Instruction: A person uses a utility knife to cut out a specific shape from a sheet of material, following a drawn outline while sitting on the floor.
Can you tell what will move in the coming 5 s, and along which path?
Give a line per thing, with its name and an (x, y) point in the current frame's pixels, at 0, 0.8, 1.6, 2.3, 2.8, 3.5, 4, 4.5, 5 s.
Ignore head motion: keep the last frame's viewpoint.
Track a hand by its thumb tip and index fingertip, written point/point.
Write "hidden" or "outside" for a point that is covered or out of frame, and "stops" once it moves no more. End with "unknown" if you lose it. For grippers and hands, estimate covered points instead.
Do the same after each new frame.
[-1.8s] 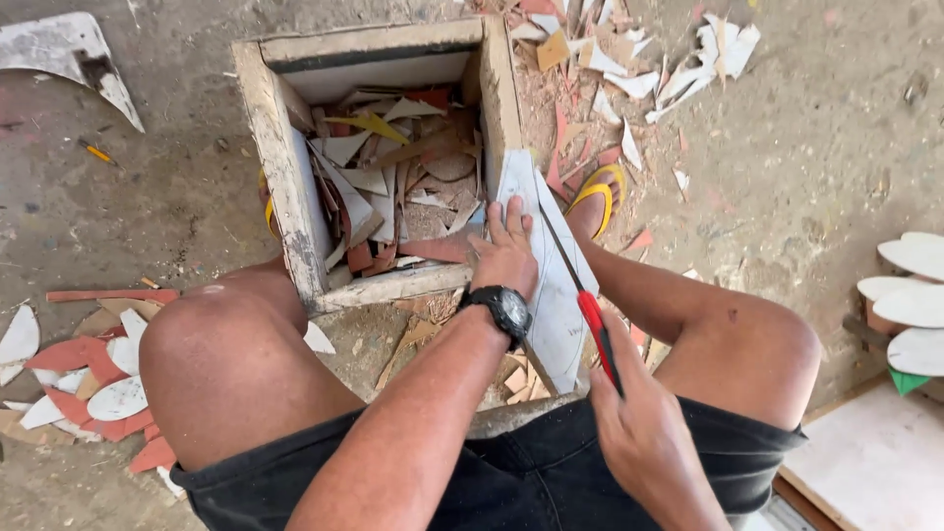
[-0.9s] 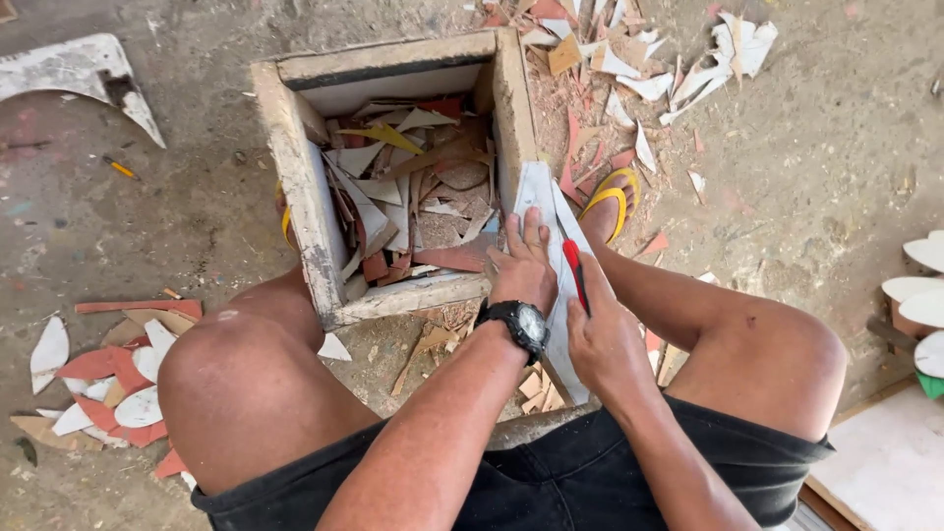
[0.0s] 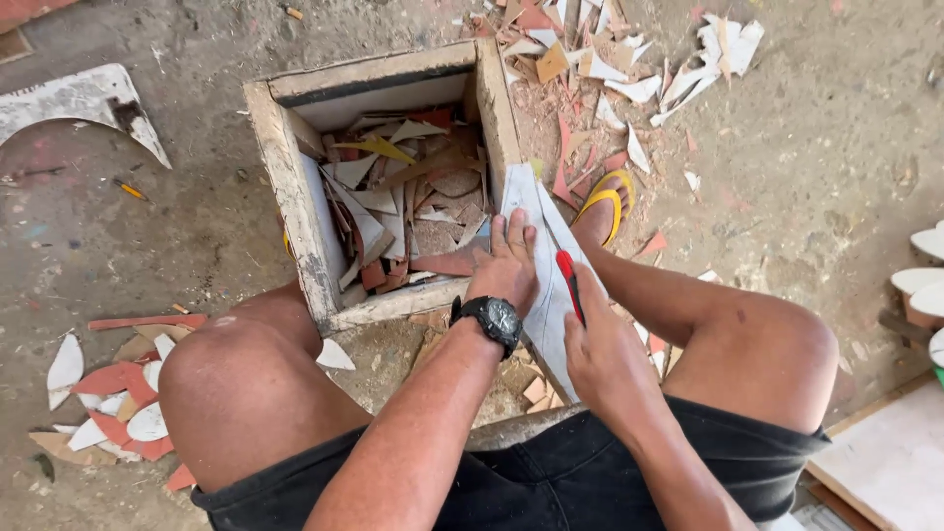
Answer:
red and black handled keyhole saw: (565, 263) (553, 251) (551, 240) (554, 251) (540, 231) (557, 239) (545, 224) (579, 281) (598, 328)
left hand: (503, 260)/(528, 224) (506, 256)/(527, 221) (504, 253)/(525, 217) (507, 255)/(528, 222) (500, 247)/(521, 215) (510, 222)/(515, 184) (509, 247)/(525, 210) stops
right hand: (574, 319)/(577, 261) (560, 303)/(565, 252) (557, 287)/(559, 236) (564, 300)/(566, 248) (550, 278)/(550, 228) (562, 288)/(566, 235) (548, 268)/(555, 221) (593, 351)/(601, 288) (613, 415)/(617, 342)

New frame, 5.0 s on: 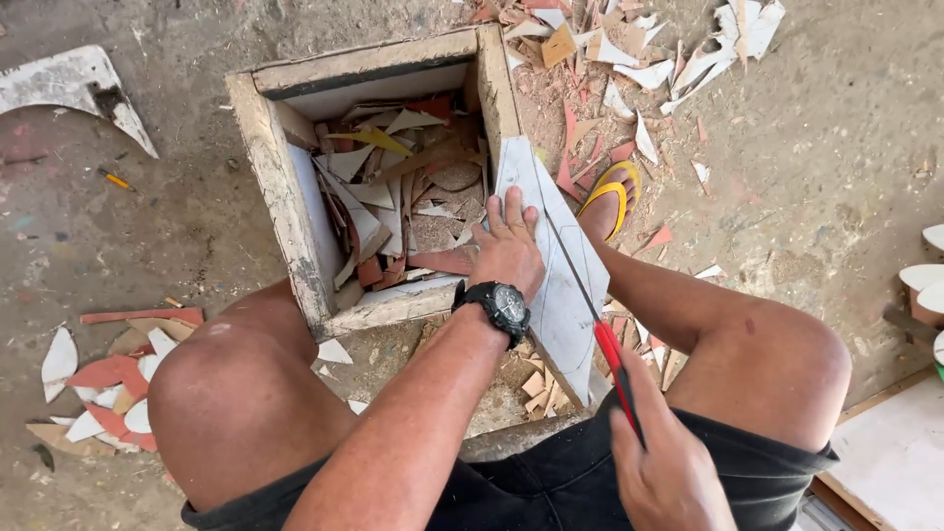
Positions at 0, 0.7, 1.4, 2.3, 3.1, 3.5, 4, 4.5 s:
red and black handled keyhole saw: (606, 339) (608, 344) (561, 250) (611, 346) (616, 346) (582, 298) (563, 260) (570, 261)
left hand: (514, 246)/(530, 206) (527, 235)/(523, 188) (536, 228)/(523, 189) (519, 242)/(528, 203) (523, 244)/(528, 206) (535, 227)/(522, 187) (517, 224)/(526, 194) (513, 229)/(526, 199)
right hand: (619, 432)/(626, 355) (616, 425)/(628, 346) (566, 299)/(573, 245) (620, 433)/(633, 362) (626, 426)/(638, 359) (584, 353)/(589, 287) (564, 310)/(574, 256) (576, 308)/(581, 256)

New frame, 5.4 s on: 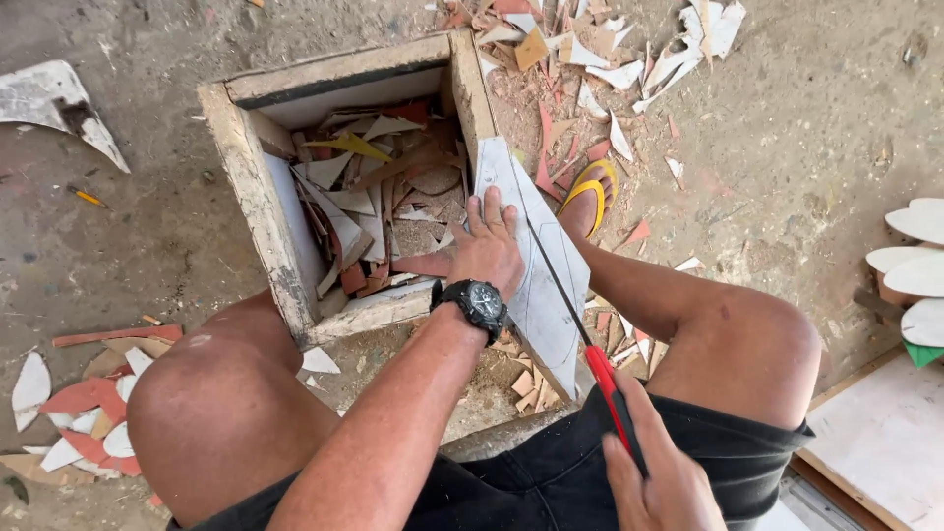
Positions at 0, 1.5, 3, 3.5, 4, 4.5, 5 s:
red and black handled keyhole saw: (597, 363) (538, 242) (538, 239) (535, 234) (559, 290) (535, 243) (531, 234)
left hand: (498, 248)/(508, 206) (503, 226)/(511, 200) (514, 225)/(492, 198) (496, 236)/(506, 198) (496, 246)/(510, 210) (500, 236)/(499, 200) (498, 238)/(505, 203)
right hand: (614, 454)/(622, 383) (546, 285)/(551, 236) (544, 281)/(548, 234) (544, 280)/(547, 231) (567, 357)/(576, 296) (538, 288)/(546, 238) (534, 274)/(543, 228)

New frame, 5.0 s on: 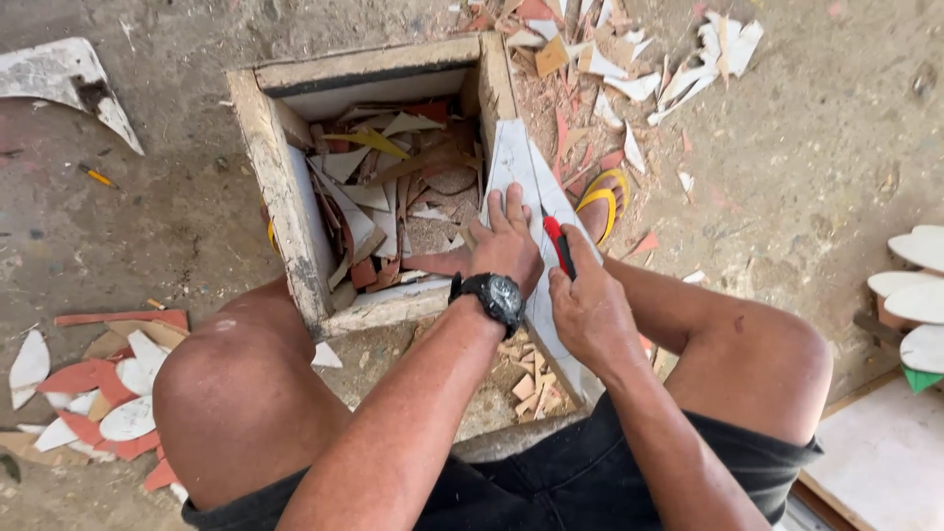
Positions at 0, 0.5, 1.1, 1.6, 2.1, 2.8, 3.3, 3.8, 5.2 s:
red and black handled keyhole saw: (552, 227) (588, 314) (560, 236) (561, 231) (556, 225) (606, 330) (554, 233) (567, 258) (555, 227)
left hand: (512, 232)/(521, 197) (523, 236)/(530, 198) (511, 234)/(533, 200) (532, 222)/(508, 167) (537, 179)/(490, 189) (526, 172)/(500, 190) (534, 179)/(500, 202) stops
right hand: (554, 267)/(564, 221) (592, 388)/(608, 321) (562, 277)/(571, 229) (560, 273)/(568, 225) (566, 264)/(566, 218) (619, 401)/(626, 337) (558, 273)/(565, 230) (569, 300)/(575, 251) (557, 266)/(565, 223)

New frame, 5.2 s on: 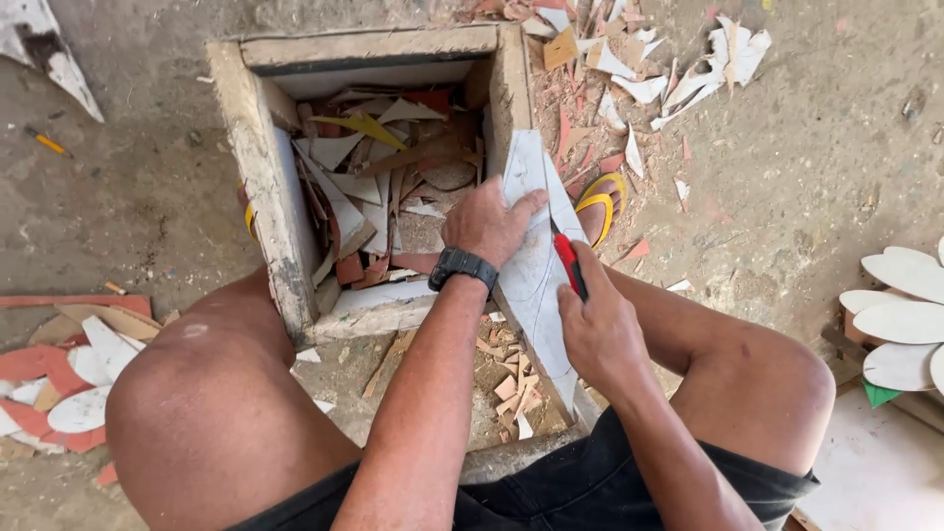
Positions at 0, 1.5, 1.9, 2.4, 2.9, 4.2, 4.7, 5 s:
red and black handled keyhole saw: (563, 248) (558, 242) (560, 242) (568, 259) (622, 378) (562, 259) (570, 256) (620, 360)
white board with drawn outlines: (538, 264) (537, 258) (536, 252) (538, 258) (544, 261) (532, 245) (539, 237) (544, 235)
left hand: (546, 193)/(509, 214) (537, 181)/(502, 200) (543, 182)/(504, 202) (546, 185)/(509, 199) (537, 184)/(508, 199) (543, 215)/(495, 206) (540, 203)/(502, 196) (530, 197)/(512, 191)
right hand: (565, 291)/(573, 242) (561, 282)/(568, 238) (560, 279)/(569, 239) (567, 305)/(579, 256) (626, 449)/(625, 386) (563, 301)/(568, 254) (575, 301)/(579, 248) (629, 439)/(644, 369)

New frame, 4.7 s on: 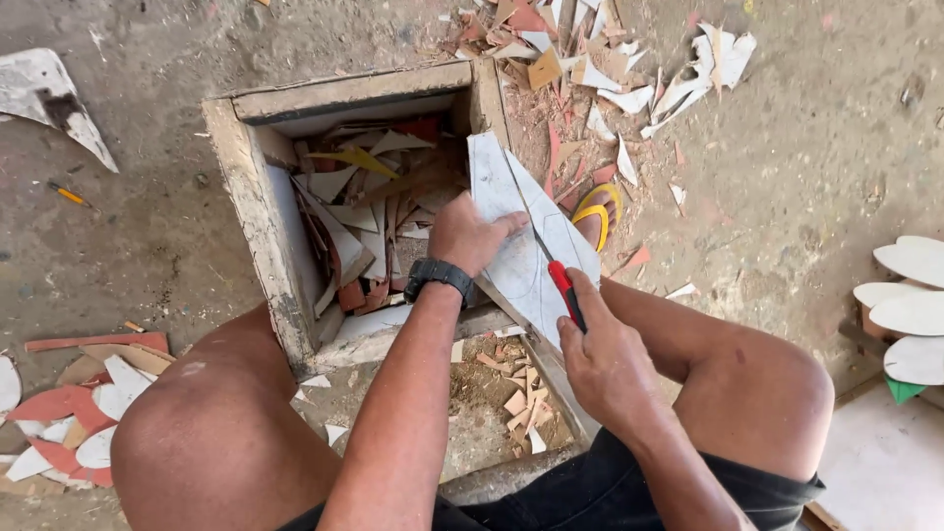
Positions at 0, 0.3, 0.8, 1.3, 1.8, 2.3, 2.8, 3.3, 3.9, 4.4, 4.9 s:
red and black handled keyhole saw: (559, 274) (615, 374) (557, 287) (569, 300) (602, 379) (548, 270) (545, 266) (549, 278) (607, 380) (564, 320) (548, 283)
white board with drawn outlines: (531, 255) (536, 254) (532, 255) (535, 254) (533, 252) (532, 256) (534, 252) (534, 256) (545, 269) (538, 269) (531, 262)
left hand: (529, 223)/(493, 218) (519, 218)/(503, 213) (516, 221)/(499, 212) (522, 218)/(504, 209) (527, 220)/(499, 211) (525, 224)/(496, 215) (531, 234)/(483, 222) (527, 238)/(494, 225) stops
right hand: (566, 318)/(568, 265) (627, 453)/(639, 382) (564, 337)/(574, 279) (575, 354)/(582, 293) (601, 438)/(609, 359) (543, 306)/(552, 264) (541, 307)/(550, 259) (549, 316)/(558, 271) (616, 444)/(622, 381) (569, 374)/(575, 313) (550, 319)/(553, 268)

